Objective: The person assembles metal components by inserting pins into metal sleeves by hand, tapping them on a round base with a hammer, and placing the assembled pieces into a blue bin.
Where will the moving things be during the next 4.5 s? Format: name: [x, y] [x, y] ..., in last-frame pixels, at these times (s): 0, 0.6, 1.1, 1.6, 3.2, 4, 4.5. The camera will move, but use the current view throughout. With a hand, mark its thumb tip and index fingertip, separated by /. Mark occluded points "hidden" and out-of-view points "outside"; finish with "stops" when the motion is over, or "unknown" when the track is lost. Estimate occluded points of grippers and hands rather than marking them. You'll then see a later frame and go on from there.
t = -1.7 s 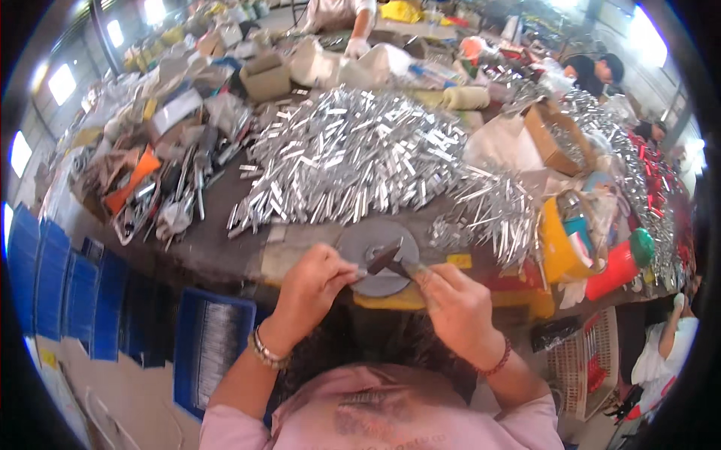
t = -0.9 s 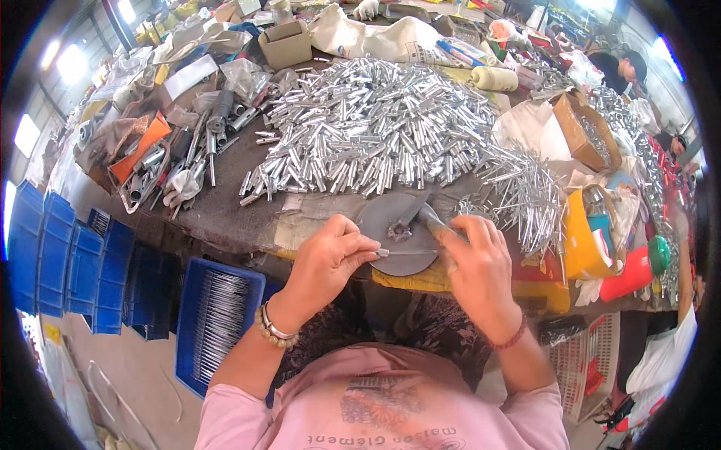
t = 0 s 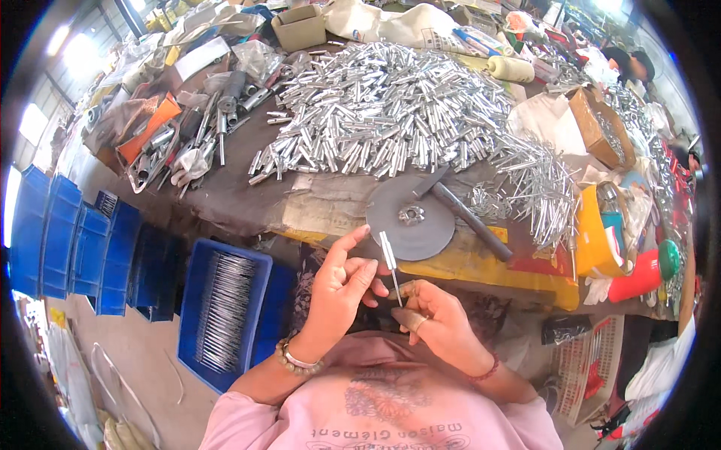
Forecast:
assembled metal sleeve and rod: [391, 263] [272, 285] [217, 339] [224, 355] hidden hidden hidden
left hand: [373, 263]/[363, 230] [235, 309]/[215, 286] [237, 378]/[212, 382] [241, 378]/[215, 381] [278, 169]/[272, 165] [395, 244]/[410, 231] [384, 241]/[382, 228]
right hand: [393, 316]/[391, 300] [296, 323]/[294, 314] [240, 354]/[237, 349] [234, 364]/[233, 360] [444, 312]/[435, 292] [516, 206]/[514, 203] [436, 252]/[434, 246]

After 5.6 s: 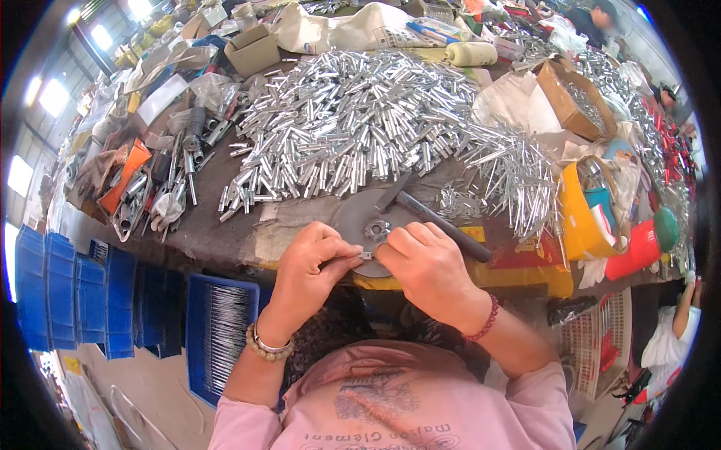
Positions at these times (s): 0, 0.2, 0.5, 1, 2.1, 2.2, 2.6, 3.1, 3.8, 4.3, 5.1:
dark metal hammer: [430, 217] [430, 217] [430, 217] [430, 217] [422, 211] [424, 210] [413, 256] [413, 262] [429, 220] stops
silver metal sleeve: [364, 255] [361, 256] [363, 256] [365, 255] [366, 253] [366, 252] [365, 255] [361, 255] [347, 254] [361, 250] [315, 269]
thin metal rod: [375, 256] [380, 255] [399, 252] [401, 251] [399, 251] [400, 250] hidden hidden [374, 264] [380, 283] [335, 316]
left hand: [355, 263]/[355, 252] [354, 263]/[353, 252] [353, 264]/[353, 253] [354, 262]/[354, 251] [359, 261]/[354, 251] [355, 259]/[354, 249] [359, 261]/[355, 252] [355, 262]/[354, 251] [338, 261]/[340, 251] [341, 263]/[342, 236] [319, 291]/[301, 260]
right hand: [394, 265]/[388, 260] [408, 251]/[403, 245] [451, 201]/[453, 196] [432, 212]/[433, 203] [434, 224]/[428, 203] [438, 226]/[427, 203] [431, 270]/[411, 256] [428, 278]/[408, 261] [400, 276]/[406, 269] [393, 302]/[382, 283] [392, 304]/[387, 291]

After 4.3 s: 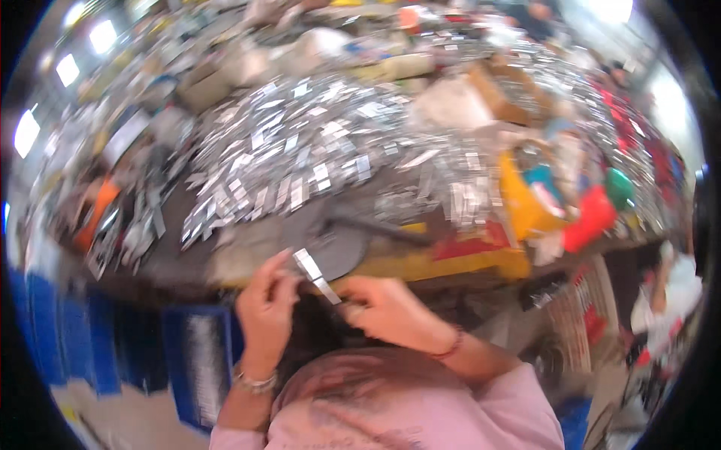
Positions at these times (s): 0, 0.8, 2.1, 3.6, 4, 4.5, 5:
silver metal sleeve: [306, 264] [269, 289] hidden hidden hidden hidden hidden
thin metal rod: [329, 292] [294, 330] hidden hidden hidden hidden hidden
thin metal rod: hidden hidden hidden hidden [393, 237] [387, 241] [325, 264]
left hand: [290, 279]/[287, 253] [275, 308]/[255, 282] [170, 323]/[174, 325] [302, 273]/[298, 260] [295, 276]/[289, 265] stops
right hand: [344, 308]/[331, 293] [345, 310]/[337, 299] [354, 272]/[346, 261] [434, 217]/[435, 210] [419, 235]/[420, 228] [420, 244]/[422, 238] [359, 267]/[351, 264]

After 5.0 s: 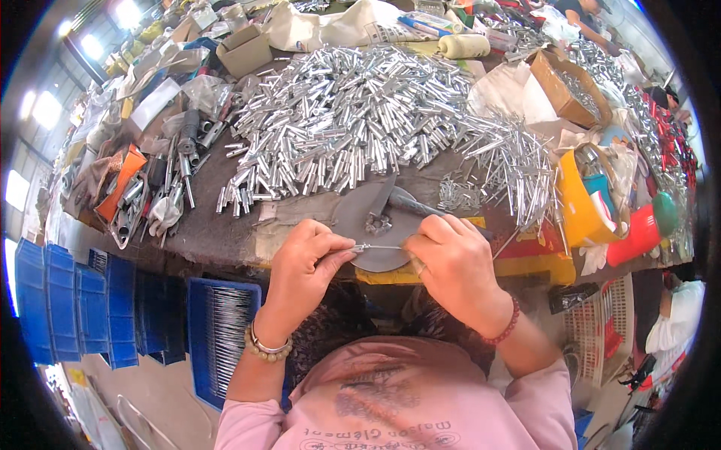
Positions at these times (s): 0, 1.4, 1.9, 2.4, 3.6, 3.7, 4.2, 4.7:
dark metal hammer: [421, 209] [421, 209] [421, 209] [421, 209] [421, 209] [421, 209] [413, 232] [411, 256]
right hand: [421, 255]/[413, 251] [479, 207]/[478, 205] [488, 208]/[484, 203] [405, 229]/[393, 217] [373, 258]/[355, 240] [410, 232]/[396, 215] [432, 254]/[414, 232] [430, 275]/[405, 260]

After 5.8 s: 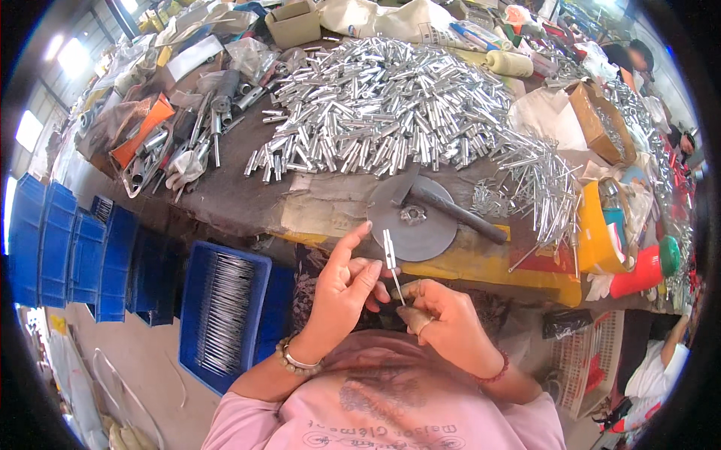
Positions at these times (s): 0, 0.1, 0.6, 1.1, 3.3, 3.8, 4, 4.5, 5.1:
silver metal sleeve: [389, 247] [383, 250] [253, 254] hidden hidden hidden hidden hidden hidden
thin metal rod: [398, 287] [393, 291] [279, 283] hidden hidden hidden hidden hidden hidden
thin metal rod: hidden hidden hidden hidden [435, 245] [415, 242] [413, 241] [424, 242] [424, 241]
left hand: [375, 265]/[364, 224] [377, 266]/[362, 226] [260, 263]/[248, 250] [226, 262]/[216, 263] [385, 241]/[386, 229] [382, 244]/[387, 230] stops
right hand: [402, 315]/[402, 298] [397, 319]/[396, 302] [438, 254]/[441, 240] [442, 261]/[437, 237] [457, 256]/[456, 250] [438, 251]/[434, 246] [432, 250]/[428, 244] [473, 226]/[471, 221] [501, 211]/[502, 205]

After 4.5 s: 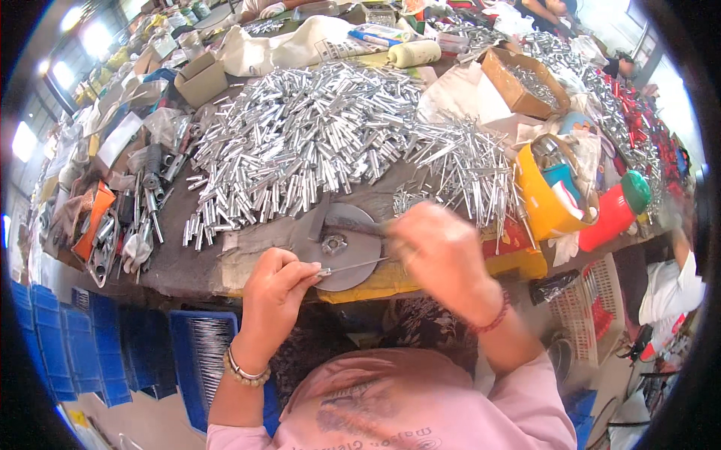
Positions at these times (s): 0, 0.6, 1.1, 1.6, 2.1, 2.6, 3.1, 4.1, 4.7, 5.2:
dark metal hammer: [370, 229] [370, 229] [370, 229] [370, 229] [370, 229] [370, 229] [370, 229] [370, 229] [375, 228] [374, 266]
right hand: [400, 237]/[396, 233] [434, 209]/[434, 202] [435, 213]/[434, 201] [411, 216]/[407, 206] [348, 265]/[342, 258] [350, 276]/[341, 270] [347, 273]/[340, 268] [418, 210]/[410, 206] [400, 241]/[388, 218] [408, 287]/[379, 271]

